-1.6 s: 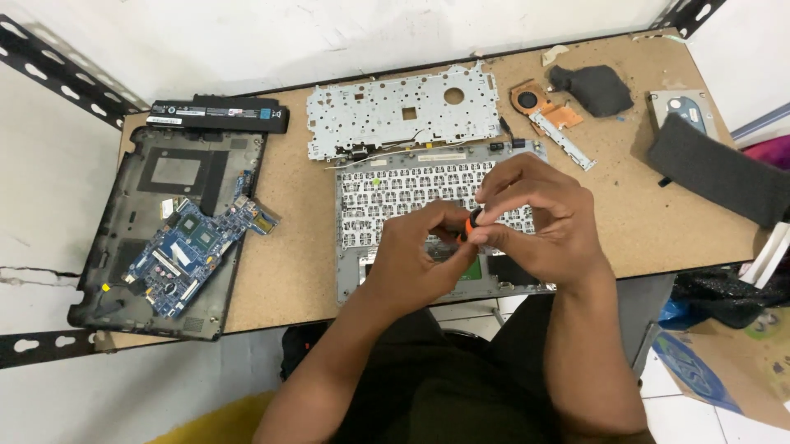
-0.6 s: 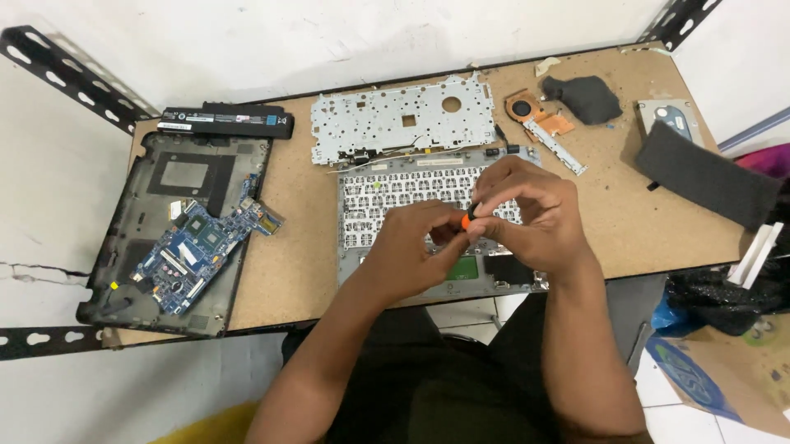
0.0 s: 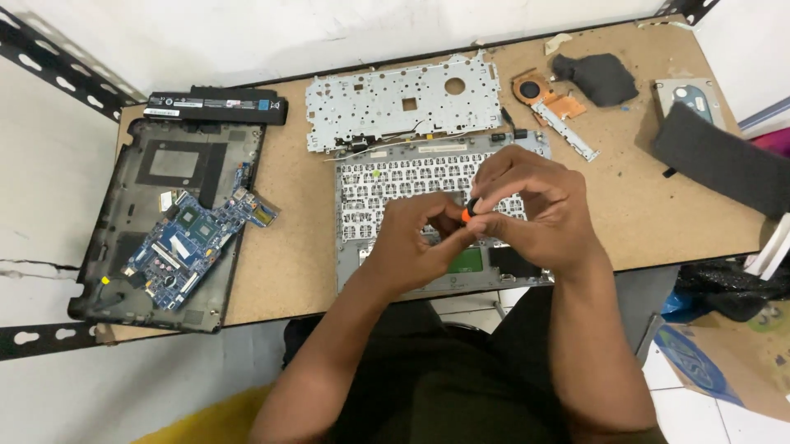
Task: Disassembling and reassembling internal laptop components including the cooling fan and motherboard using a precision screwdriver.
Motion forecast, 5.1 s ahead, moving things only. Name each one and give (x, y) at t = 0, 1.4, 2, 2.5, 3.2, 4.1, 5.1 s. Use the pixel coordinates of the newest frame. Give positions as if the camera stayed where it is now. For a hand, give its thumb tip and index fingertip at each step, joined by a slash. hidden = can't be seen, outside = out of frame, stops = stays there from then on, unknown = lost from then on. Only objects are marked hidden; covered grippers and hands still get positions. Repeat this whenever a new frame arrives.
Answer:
orange and black precision screwdriver: (467, 216) (319, 173) (188, 128) (197, 129) (178, 127) (170, 130) (182, 130)
left hand: (481, 227)/(473, 224) (334, 177)/(333, 178) (194, 119)/(180, 145) (202, 121)/(189, 147) (176, 126)/(173, 116) (165, 130)/(155, 120) (177, 135)/(172, 127)
right hand: (465, 223)/(480, 211) (495, 210)/(492, 183) (471, 202)/(469, 186) (463, 203)/(458, 192) (395, 233)/(388, 219) (240, 149)/(231, 140) (241, 143)/(228, 145)

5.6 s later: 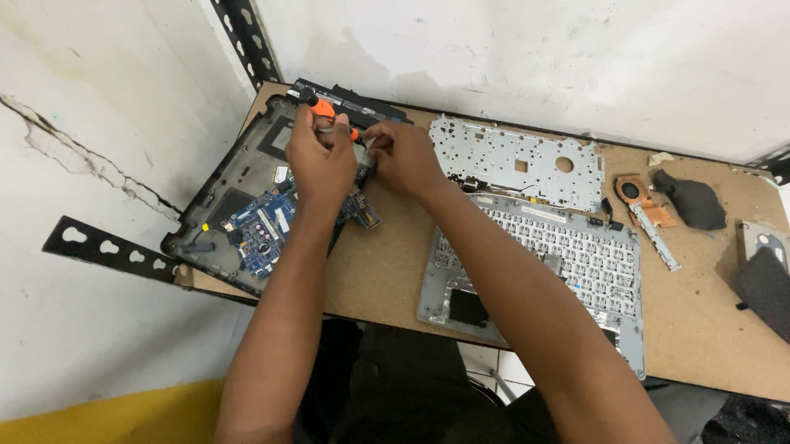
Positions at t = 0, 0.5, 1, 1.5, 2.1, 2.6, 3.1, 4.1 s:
orange and black precision screwdriver: (338, 122) (343, 122) (341, 121) (336, 111) (382, 147) (480, 205) (503, 221) (531, 252)
left hand: (336, 122)/(329, 113) (341, 121)/(335, 120) (339, 119)/(334, 126) (335, 110)/(329, 112) (387, 146)/(380, 136) (474, 205)/(472, 189) (501, 219)/(498, 203) (551, 255)/(532, 242)
right hand: (375, 151)/(365, 138) (371, 149)/(363, 143) (371, 152)/(367, 149) (371, 145)/(365, 140) (461, 170)/(457, 157) (562, 242)/(561, 230) (575, 262)/(572, 251) (603, 271)/(596, 263)

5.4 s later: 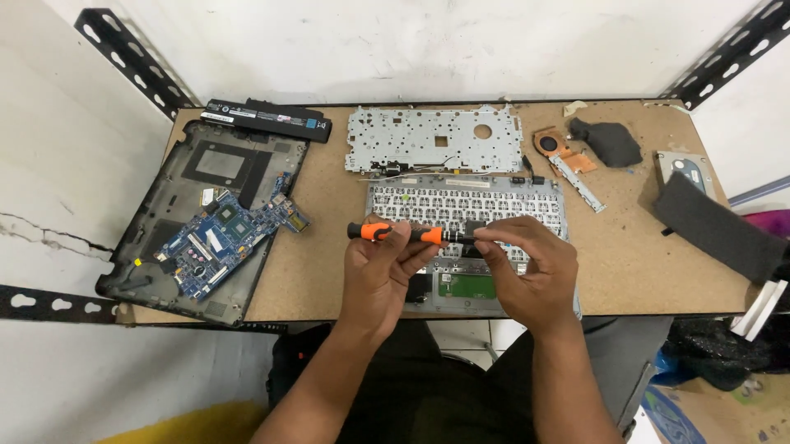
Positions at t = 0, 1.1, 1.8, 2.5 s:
right hand: (481, 240)/(478, 236) (463, 242)/(458, 242) (460, 243)/(456, 240) (458, 242)/(452, 240)

